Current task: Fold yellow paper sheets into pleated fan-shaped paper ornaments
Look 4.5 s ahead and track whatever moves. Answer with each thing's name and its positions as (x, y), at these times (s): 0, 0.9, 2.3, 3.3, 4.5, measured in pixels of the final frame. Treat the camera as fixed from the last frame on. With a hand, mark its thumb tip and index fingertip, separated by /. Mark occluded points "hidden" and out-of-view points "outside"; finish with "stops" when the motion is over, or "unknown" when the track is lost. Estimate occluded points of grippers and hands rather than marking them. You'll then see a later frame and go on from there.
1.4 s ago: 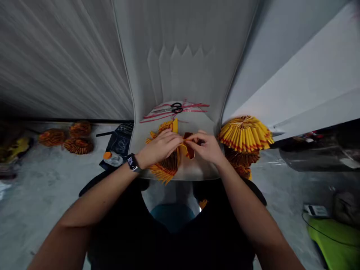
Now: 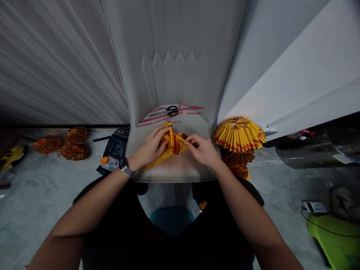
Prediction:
partly folded yellow and red pleated paper ornament: (170, 146) (172, 145) (170, 146) (169, 156) (169, 155)
left hand: (167, 142)/(172, 127) (167, 138)/(174, 130) (173, 136)/(176, 133) (176, 141)/(173, 140) (178, 154)/(179, 144)
right hand: (185, 142)/(185, 143) (185, 147)/(183, 143) (173, 140)/(175, 139) (175, 143)/(174, 141) (180, 144)/(177, 144)

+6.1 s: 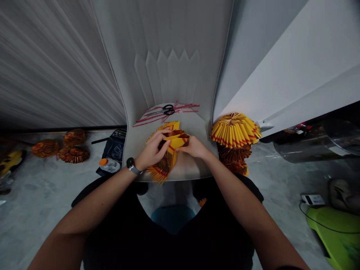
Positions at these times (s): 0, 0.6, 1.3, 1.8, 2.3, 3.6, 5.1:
partly folded yellow and red pleated paper ornament: (168, 152) (168, 153) (168, 152) (168, 153) (169, 153) (170, 152) (176, 150)
left hand: (170, 142)/(170, 143) (172, 143)/(170, 146) (175, 148)/(178, 146) (176, 148)/(179, 145) (178, 150)/(181, 143) (175, 147)/(176, 147) (180, 136)/(181, 136)
right hand: (176, 150)/(173, 141) (181, 152)/(185, 124) (184, 147)/(182, 145) (180, 148)/(178, 147) (183, 148)/(182, 148) (187, 150)/(186, 144) (194, 157)/(186, 158)

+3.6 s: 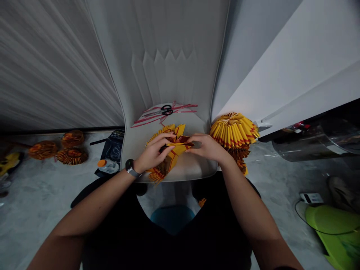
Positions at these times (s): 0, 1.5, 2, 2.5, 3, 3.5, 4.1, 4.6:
left hand: (173, 148)/(174, 147) (178, 136)/(178, 136) (176, 136)/(178, 136) (176, 135)/(179, 135) (176, 137)/(178, 136) (175, 137)/(181, 136) (176, 139)/(179, 138) (175, 137)/(178, 134)
right hand: (185, 151)/(183, 144) (192, 158)/(184, 158) (191, 159)/(190, 160) (176, 165)/(174, 165) (183, 152)/(183, 150) (179, 142)/(179, 140) (178, 139)/(180, 134) (179, 137)/(176, 136)

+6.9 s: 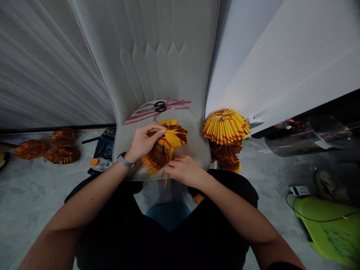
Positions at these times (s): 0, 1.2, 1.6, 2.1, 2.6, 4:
right hand: (169, 172)/(169, 172) (175, 138)/(175, 139) (171, 140)/(171, 139) (166, 149)/(167, 148) (172, 143)/(172, 142) (182, 157)/(176, 147)

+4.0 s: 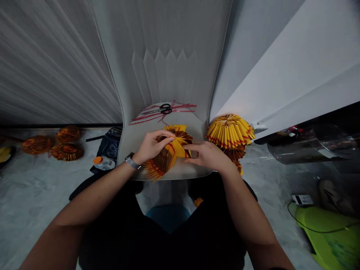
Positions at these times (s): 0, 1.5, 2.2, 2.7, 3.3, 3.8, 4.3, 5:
partly folded yellow and red pleated paper ornament: (168, 152) (175, 153) stops
left hand: (175, 138)/(174, 137) (176, 144)/(179, 142) (177, 143)/(181, 140) (176, 140)/(182, 138) (176, 140)/(181, 135) (177, 142)/(181, 137) (177, 141)/(181, 137) (175, 137)/(178, 135)
right hand: (187, 160)/(181, 149) (189, 156)/(193, 150) (194, 149)/(194, 143) (194, 139)/(193, 140) (189, 145)/(186, 146) (179, 141)/(181, 138) (182, 141)/(180, 133) (192, 150)/(195, 145)

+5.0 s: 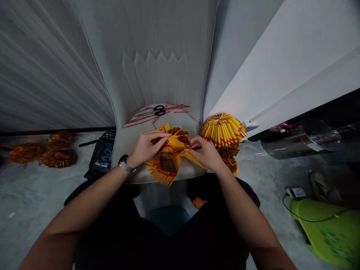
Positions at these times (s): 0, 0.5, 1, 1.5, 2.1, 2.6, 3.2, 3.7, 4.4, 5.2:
partly folded yellow and red pleated paper ornament: (169, 154) (166, 150) (165, 152) (161, 153) (163, 156) (163, 158) (165, 155) (164, 156) (162, 151) (157, 151)
left hand: (169, 138)/(172, 136) (163, 134)/(165, 131) (161, 136)/(164, 134) (161, 132)/(162, 131) (169, 139)/(173, 138) (171, 149)/(175, 140) (168, 142)/(171, 140) (167, 140)/(171, 138) (164, 130)/(165, 128) (164, 133)/(166, 130)
right hand: (187, 150)/(189, 145) (186, 153)/(179, 154) (188, 158)/(183, 160) (174, 163)/(171, 162) (180, 150)/(181, 150) (178, 146)/(178, 148) (187, 151)/(183, 143) (174, 167)/(162, 163) (162, 167)/(168, 146) (161, 166)/(165, 150)

